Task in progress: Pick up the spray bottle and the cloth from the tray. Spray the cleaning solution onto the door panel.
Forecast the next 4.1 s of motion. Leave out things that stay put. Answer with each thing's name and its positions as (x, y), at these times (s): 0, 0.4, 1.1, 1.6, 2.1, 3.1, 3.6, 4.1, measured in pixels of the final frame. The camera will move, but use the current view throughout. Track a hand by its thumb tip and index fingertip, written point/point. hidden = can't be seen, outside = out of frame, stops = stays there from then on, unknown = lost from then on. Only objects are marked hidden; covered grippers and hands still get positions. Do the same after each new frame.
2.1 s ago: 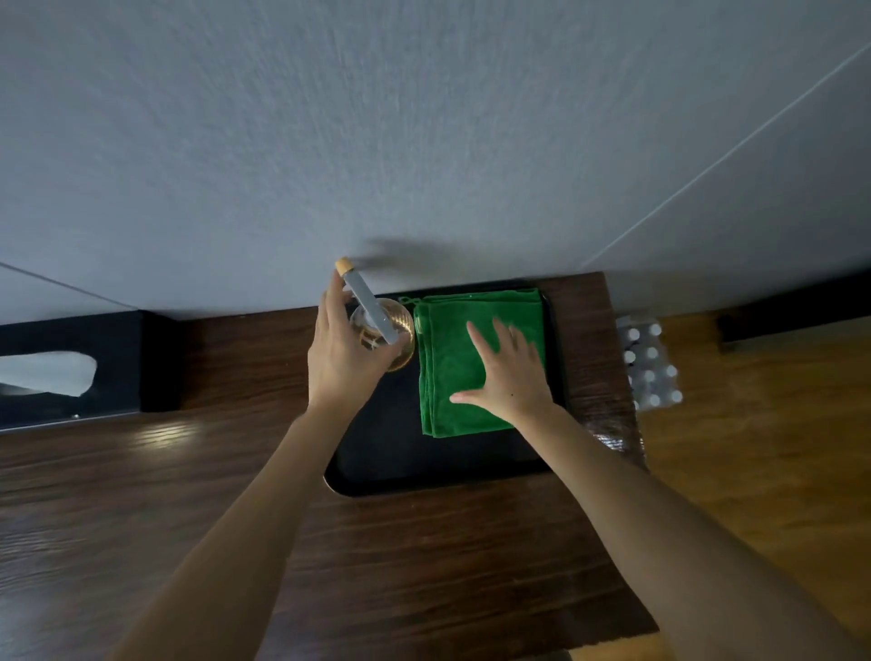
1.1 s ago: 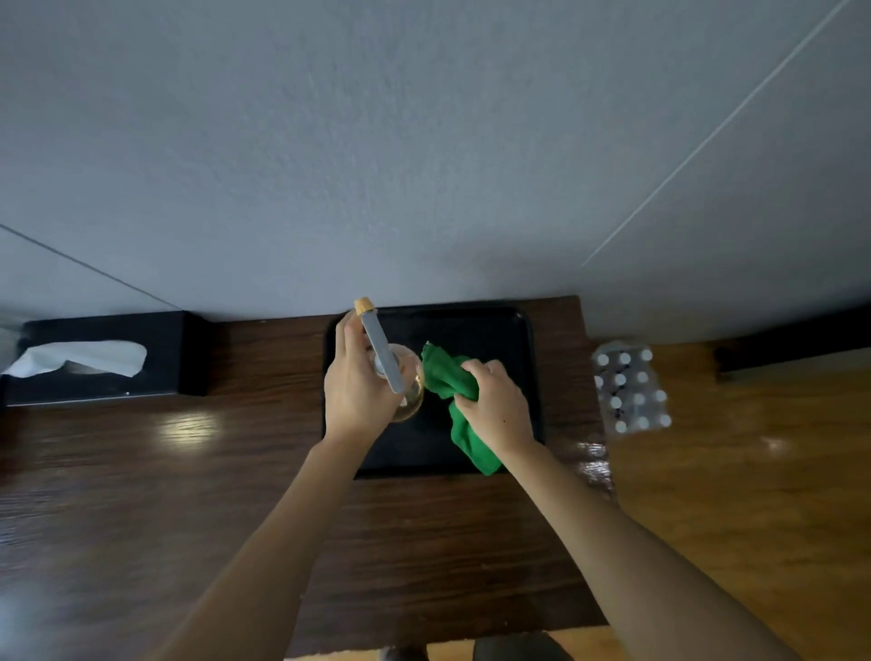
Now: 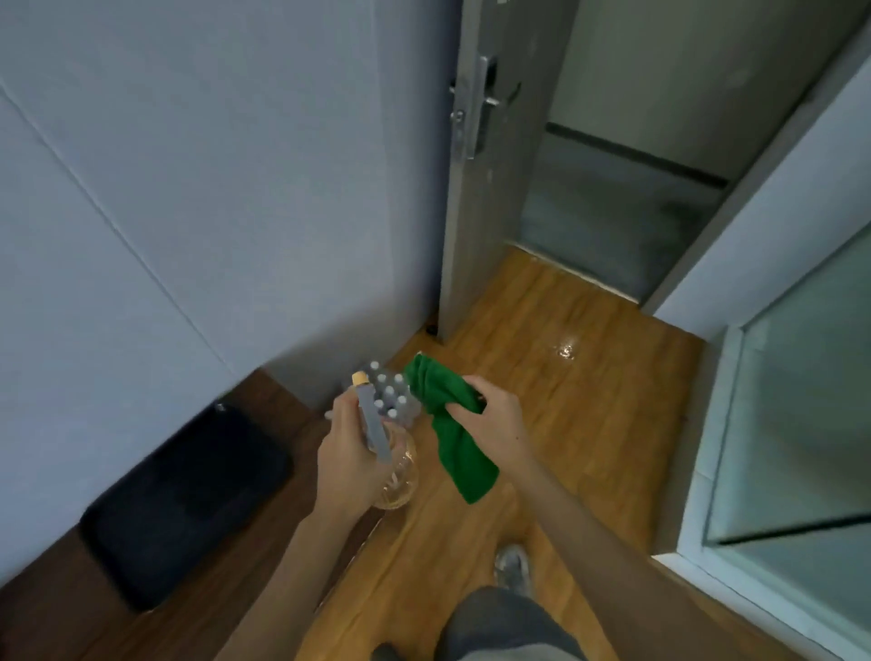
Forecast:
clear amber spray bottle with grey trigger head: (388, 457) (568, 316) (618, 182) (601, 158) (616, 157) (618, 53) outside outside
green cloth: (452, 423) (612, 324) (652, 173) (626, 143) (622, 139) (617, 39) outside outside
left hand: (400, 430)/(376, 393) (576, 314)/(562, 279) (624, 181)/(610, 157) (603, 158)/(585, 146) (610, 156)/(591, 150) (607, 56)/(593, 40) outside outside
right hand: (448, 406)/(449, 386) (603, 314)/(602, 299) (647, 169)/(645, 159) (619, 142)/(615, 138) (611, 142)/(601, 141) (606, 42)/(598, 37) outside outside

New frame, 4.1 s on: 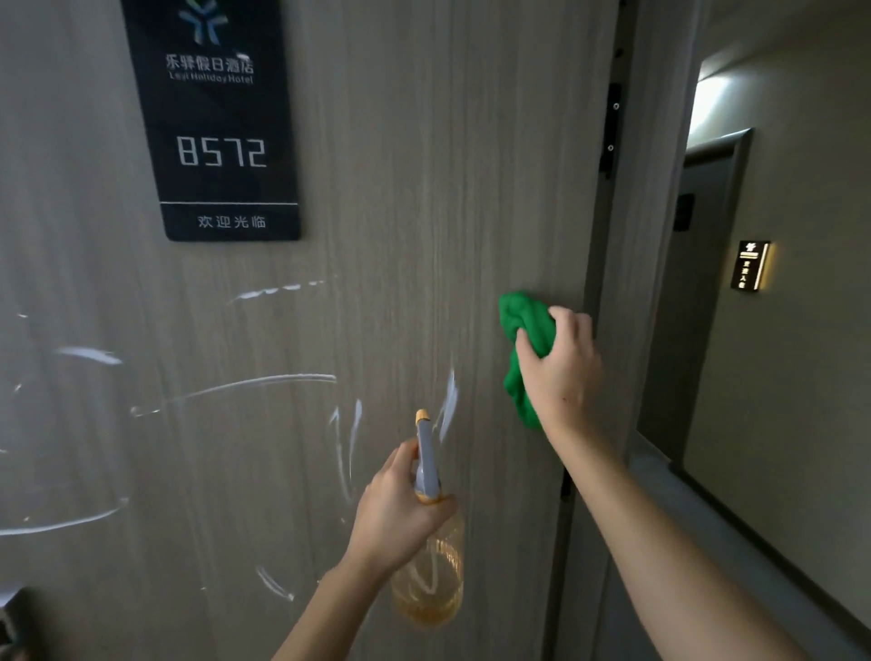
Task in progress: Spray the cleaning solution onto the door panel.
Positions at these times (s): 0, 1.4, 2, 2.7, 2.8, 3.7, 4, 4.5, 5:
clear amber spray bottle with grey trigger head: (429, 538) (412, 539) (326, 449) (271, 571) (275, 572) (146, 544) (130, 537) (138, 574) (152, 638)
green cloth: (527, 352) (482, 292) (426, 264) (377, 343) (377, 350) stops
left hand: (454, 497)/(437, 457) (426, 491)/(411, 461) (339, 405)/(323, 376) (286, 524)/(273, 490) (289, 526)/(276, 501) (151, 485)/(134, 456) (131, 476)/(113, 462) (130, 508)/(111, 493) (133, 587)/(117, 563)
right hand: (523, 332)/(545, 317) (461, 262)/(503, 255) (401, 235)/(441, 232) (366, 337)/(380, 323) (367, 347)/(381, 335) stops

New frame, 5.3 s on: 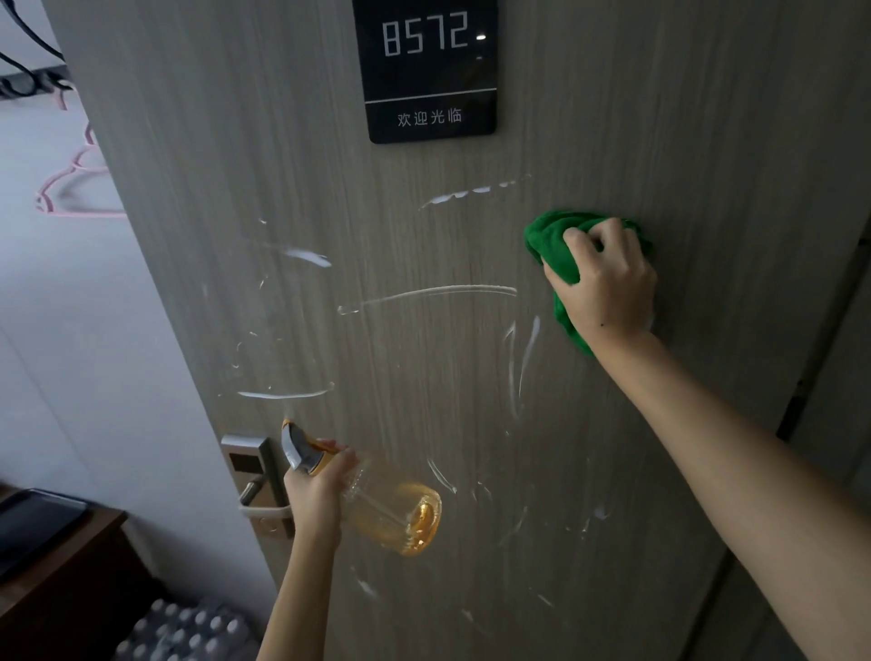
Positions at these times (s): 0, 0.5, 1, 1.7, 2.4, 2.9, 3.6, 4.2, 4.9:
clear amber spray bottle with grey trigger head: (370, 497) (400, 513) (552, 550) (569, 585) (581, 628) (580, 637) (515, 655) outside outside
green cloth: (565, 262) (567, 265) (666, 378) (696, 426) (637, 555) (642, 563) (628, 574) (616, 610) (559, 625)
left hand: (352, 454)/(342, 446) (393, 471)/(377, 457) (560, 512)/(548, 475) (580, 554)/(566, 507) (599, 616)/(587, 580) (597, 626)/(585, 592) (526, 637)/(517, 600) outside outside
right hand: (557, 252)/(576, 239) (558, 254)/(576, 241) (658, 365)/(686, 358) (685, 411)/(718, 408) (631, 542)/(651, 541) (638, 549)/(659, 550) (626, 559)/(647, 567) (611, 595)/(629, 605) (552, 614)/(567, 621)

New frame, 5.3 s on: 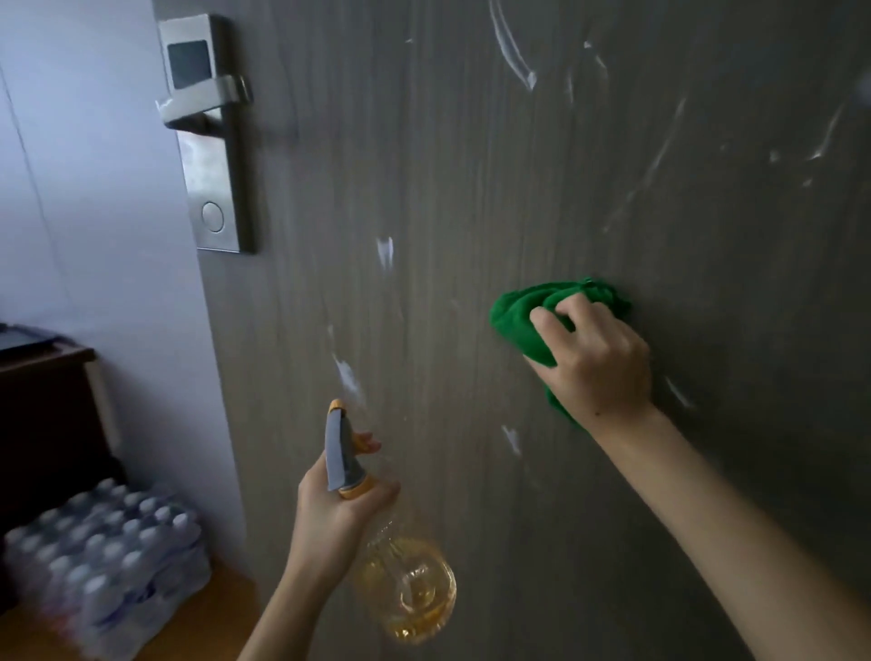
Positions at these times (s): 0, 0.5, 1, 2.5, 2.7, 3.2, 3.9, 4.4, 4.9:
clear amber spray bottle with grey trigger head: (386, 541) (381, 544) (508, 614) (413, 397) (418, 400) (433, 253) (419, 629) outside outside
green cloth: (550, 327) (546, 332) (574, 345) (611, 269) (612, 270) (609, 268) (530, 586) outside outside
left hand: (398, 490)/(382, 450) (397, 494)/(378, 464) (528, 556)/(506, 502) (425, 347)/(415, 336) (429, 345)/(416, 320) (456, 195)/(432, 169) (442, 571)/(422, 516) outside outside
right hand: (533, 324)/(546, 313) (535, 321)/(547, 314) (558, 338)/(573, 325) (581, 222)/(631, 229) (581, 221)/(629, 227) (575, 222)/(627, 229) (500, 566)/(540, 549) outside outside

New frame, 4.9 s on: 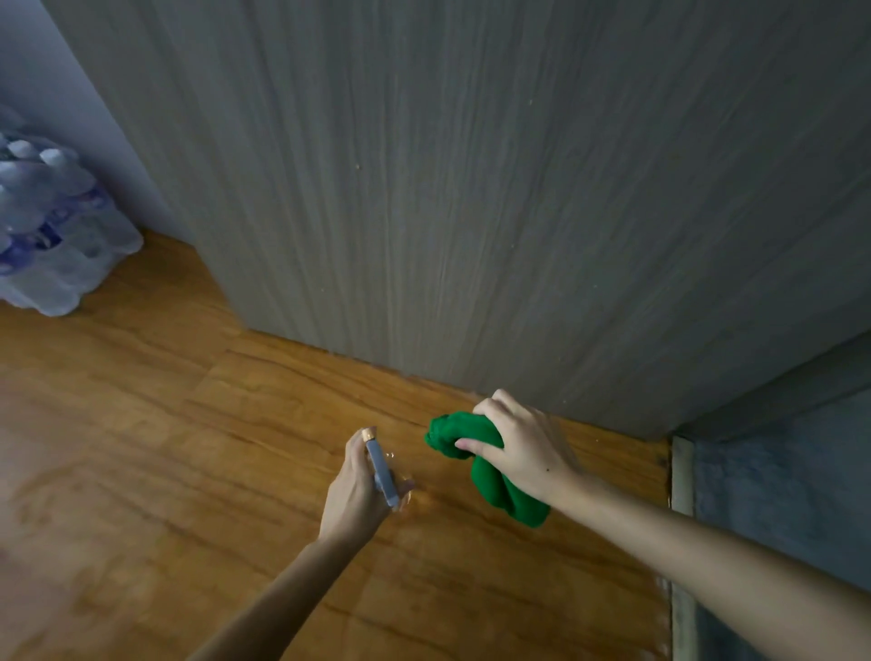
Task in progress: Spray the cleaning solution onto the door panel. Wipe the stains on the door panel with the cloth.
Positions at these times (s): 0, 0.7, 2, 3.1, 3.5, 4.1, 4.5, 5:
clear amber spray bottle with grey trigger head: (393, 488) (479, 214) hidden hidden hidden hidden hidden hidden
green cloth: (487, 461) outside hidden hidden hidden hidden hidden hidden
left hand: (415, 485)/(372, 428) outside/(572, 63) unknown
right hand: (455, 437)/(476, 419) outside unknown

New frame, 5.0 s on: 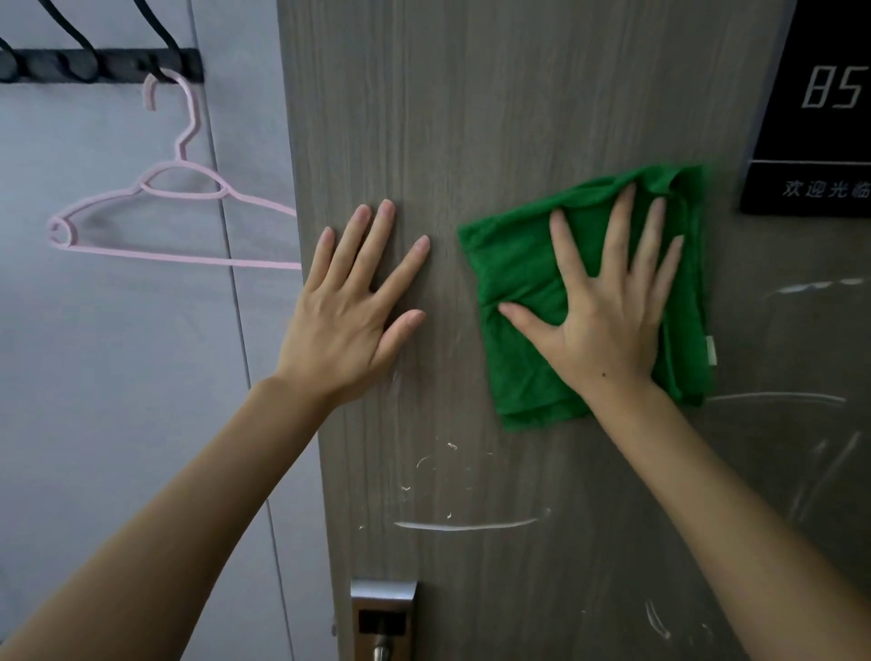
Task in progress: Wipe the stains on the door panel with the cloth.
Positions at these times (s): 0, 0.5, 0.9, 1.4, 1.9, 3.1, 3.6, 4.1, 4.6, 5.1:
green cloth: (592, 296) (564, 393) (564, 304) (434, 435) (454, 411) (601, 378) (514, 364) (676, 387) (708, 371) (842, 364)
left hand: (424, 300)/(419, 231) (423, 300)/(417, 230) (424, 301)/(413, 223) (423, 297)/(405, 216) (427, 302)/(406, 221) (433, 304)/(410, 223) (433, 308)/(403, 221) (528, 311)/(514, 236) (686, 288)/(671, 208) (707, 312)/(697, 233)
right hand: (501, 289)/(564, 205) (487, 394)/(523, 316) (478, 288)/(543, 213) (379, 444)/(382, 367) (381, 408)/(404, 331) (524, 362)/(580, 294) (433, 355)/(473, 277) (592, 377)/(636, 302) (605, 361)/(649, 283) (754, 338)/(822, 271)

